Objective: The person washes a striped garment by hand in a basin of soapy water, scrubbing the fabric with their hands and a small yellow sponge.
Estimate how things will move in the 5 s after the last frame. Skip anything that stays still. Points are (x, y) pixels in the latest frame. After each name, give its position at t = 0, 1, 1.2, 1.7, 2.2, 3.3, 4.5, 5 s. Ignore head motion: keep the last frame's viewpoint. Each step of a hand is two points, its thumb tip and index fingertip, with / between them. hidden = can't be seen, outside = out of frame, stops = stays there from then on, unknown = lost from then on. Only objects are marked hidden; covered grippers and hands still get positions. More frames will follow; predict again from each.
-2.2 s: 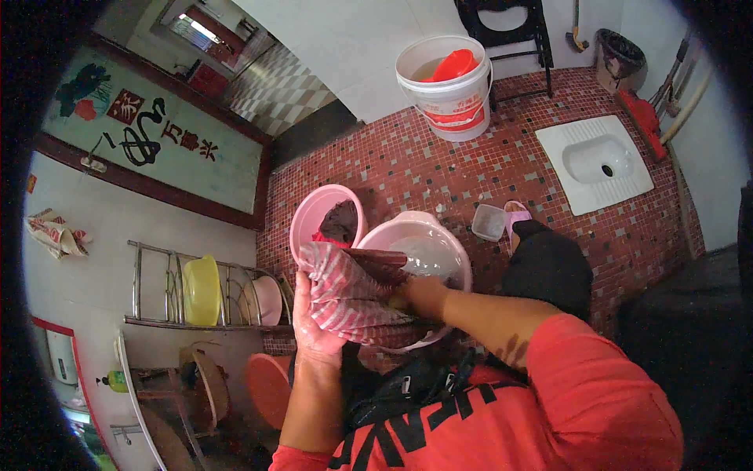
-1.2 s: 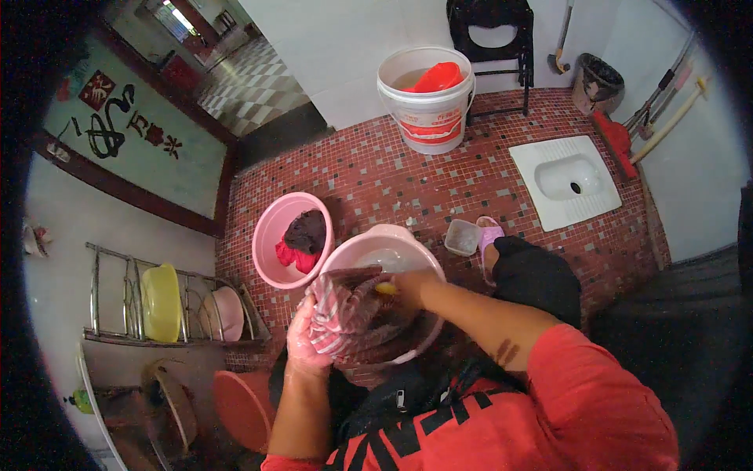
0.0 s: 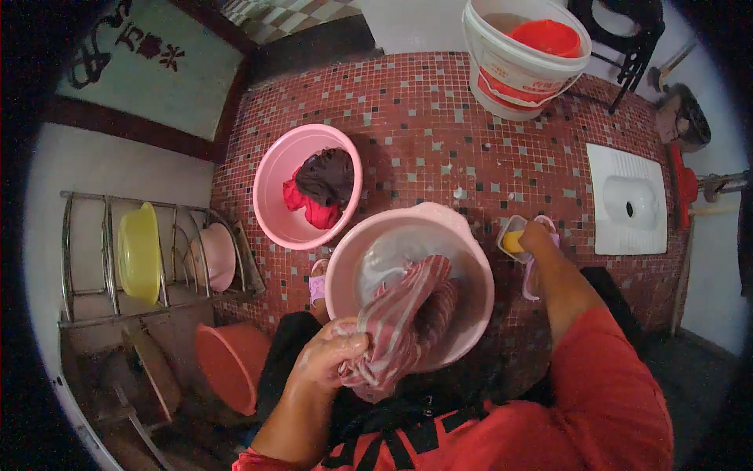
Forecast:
red and pink striped garment: (400, 327) (396, 338) (408, 373) (419, 365) (404, 350) (383, 357) (404, 362) (408, 344)
small yellow soap-like sponge: (513, 241) (516, 255) stops
left hand: (356, 342)/(374, 349) (360, 313)/(384, 323) (382, 291)/(407, 294) (385, 284)/(410, 290) (385, 294)/(413, 294) (313, 308)/(322, 290) (358, 322)/(397, 335) (341, 337)/(375, 319)
right hand: (521, 238)/(526, 232) (403, 308)/(391, 297) (358, 353)/(373, 335) (360, 318)/(379, 298) (373, 306)/(394, 286) (384, 352)/(390, 327) (377, 314)/(400, 296) (479, 241)/(482, 241)

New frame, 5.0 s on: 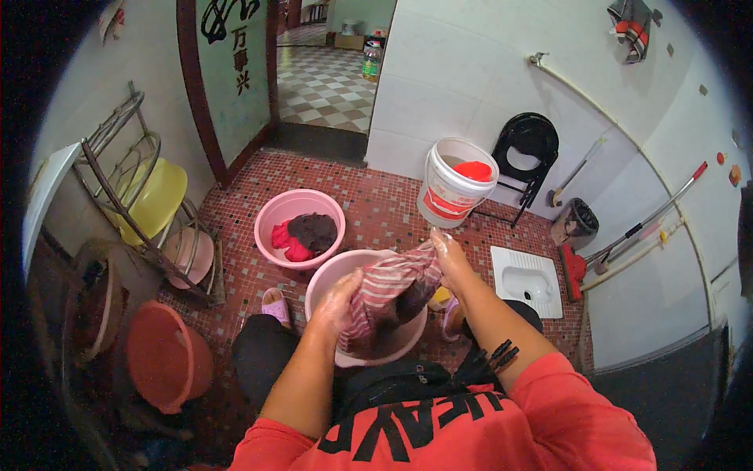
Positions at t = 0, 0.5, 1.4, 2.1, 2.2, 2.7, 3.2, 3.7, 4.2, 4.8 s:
red and pink striped garment: (388, 292) (369, 306) (369, 305) (378, 303) (383, 306) (371, 308) (390, 305) (389, 293) (380, 311) (389, 308)
left hand: (357, 271)/(373, 270) (323, 257)/(336, 257) (345, 275)/(357, 271) (374, 278)/(383, 279) (371, 281)/(380, 280) (375, 277)/(385, 275) (382, 278)/(394, 278) (360, 271)/(377, 271) (362, 276)/(375, 275) (378, 274)/(392, 271)
right hand: (431, 229)/(429, 239) (417, 304)/(412, 289) (353, 309)/(355, 298) (368, 290)/(375, 281) (349, 317)/(357, 309) (371, 285)/(375, 283) (381, 270)/(383, 264) (399, 249)/(401, 257) (359, 297)/(364, 287) (373, 281)/(375, 274)

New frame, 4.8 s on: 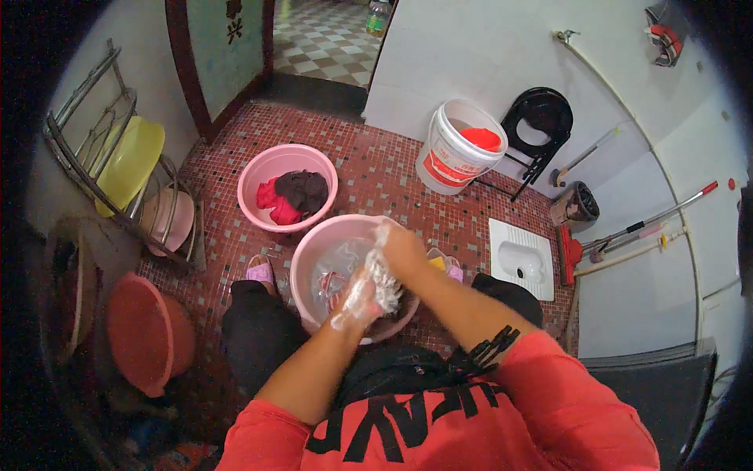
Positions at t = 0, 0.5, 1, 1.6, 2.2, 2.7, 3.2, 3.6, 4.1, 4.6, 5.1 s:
red and pink striped garment: (381, 286) (376, 284) (359, 279) (352, 278) (385, 277) (375, 272) (369, 277) (395, 250) (366, 261) (362, 283) (371, 273)
left hand: (371, 249)/(387, 245) (369, 248)/(383, 244) (359, 251)/(374, 245) (350, 250)/(369, 247) (365, 247)/(381, 252) (348, 254)/(352, 246) (331, 245)/(327, 233) (358, 286)/(350, 269) (327, 245)/(340, 246) (352, 244)/(364, 246) (331, 244)/(344, 251)
right hand: (365, 255)/(367, 246) (369, 252)/(373, 245) (340, 284)/(344, 275) (347, 283)/(351, 278) (403, 221)/(399, 220) (432, 225)/(430, 220) (413, 262)/(417, 257) (432, 215)/(432, 215) (395, 230)/(392, 228) (354, 260)/(355, 257) (338, 282)/(336, 278)

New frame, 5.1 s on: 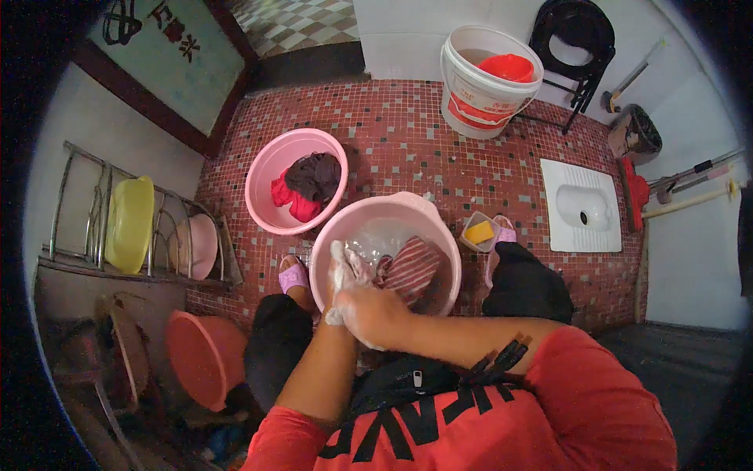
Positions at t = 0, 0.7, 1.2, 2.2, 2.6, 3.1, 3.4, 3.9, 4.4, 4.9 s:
red and pink striped garment: (394, 273) (389, 287) (403, 266) (396, 275) (408, 266) (391, 284) (400, 272) (399, 276) (369, 278) (372, 292)
left hand: (344, 246)/(363, 249) (352, 255)/(368, 249) (346, 250)/(367, 244) (378, 258)/(365, 245) (367, 269)/(373, 254) (415, 303)/(400, 247) (383, 269)/(385, 254) (381, 281)/(390, 274) (325, 267)/(334, 252) (350, 255)/(362, 246)
right hand: (352, 297)/(352, 291) (371, 248)/(370, 243) (356, 274)/(355, 267) (375, 241)/(376, 236) (361, 293)/(365, 284) (382, 241)/(385, 237) (411, 192)/(404, 201) (424, 201)/(420, 205) (417, 276)/(411, 249) (360, 277)/(362, 262)

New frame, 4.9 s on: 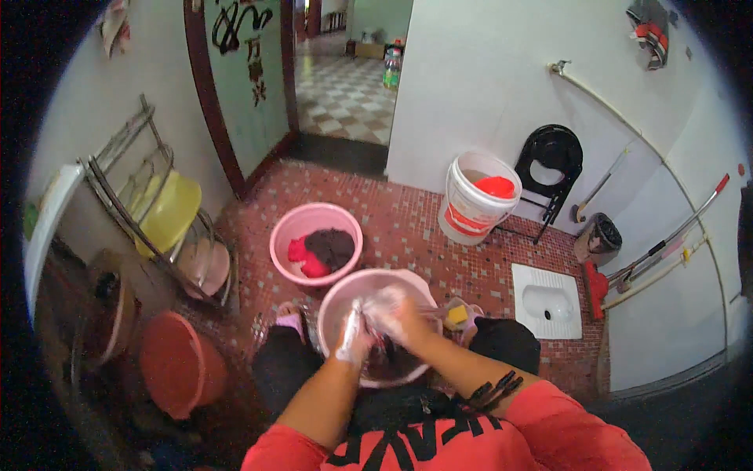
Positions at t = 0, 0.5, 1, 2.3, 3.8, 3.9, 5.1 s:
red and pink striped garment: (379, 330) (387, 324) (391, 332) (368, 326) (394, 324) (376, 339) (406, 327)
left hand: (365, 302)/(375, 298) (377, 301)/(388, 298) (381, 295)/(396, 290) (368, 293)/(385, 287) (383, 286)/(398, 284) (372, 290)/(387, 295) (392, 292)/(407, 288)
right hand: (377, 311)/(379, 303) (358, 336)/(368, 326) (379, 308)/(388, 301) (364, 319)/(376, 307) (389, 288)/(401, 279) (368, 313)/(379, 303) (393, 288)/(403, 284)

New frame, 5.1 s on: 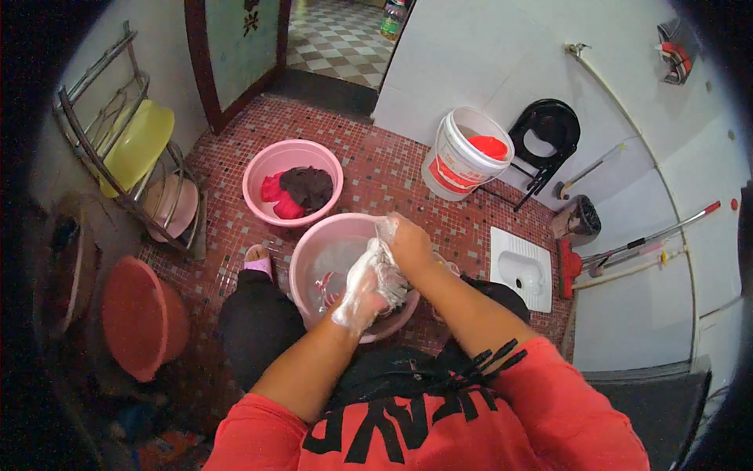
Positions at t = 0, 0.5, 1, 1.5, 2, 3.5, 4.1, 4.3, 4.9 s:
red and pink striped garment: (386, 280) (384, 273) (394, 275) (375, 260) (373, 261) (385, 275) (385, 271) (359, 285) (398, 270)
left hand: (374, 240)/(390, 237) (372, 237)/(392, 238) (375, 258)/(382, 261) (333, 232)/(344, 223) (342, 235)/(357, 230) (374, 237)/(388, 236) (365, 233)/(387, 235) (354, 250)/(373, 238) (392, 244)/(402, 246)
right hand: (375, 235)/(385, 232) (400, 214)/(401, 225) (441, 199)/(427, 212) (419, 270)/(413, 253) (411, 222)/(394, 221) (372, 239)/(379, 233) (386, 232)/(391, 234) (349, 272)/(362, 260) (404, 216)/(406, 214)

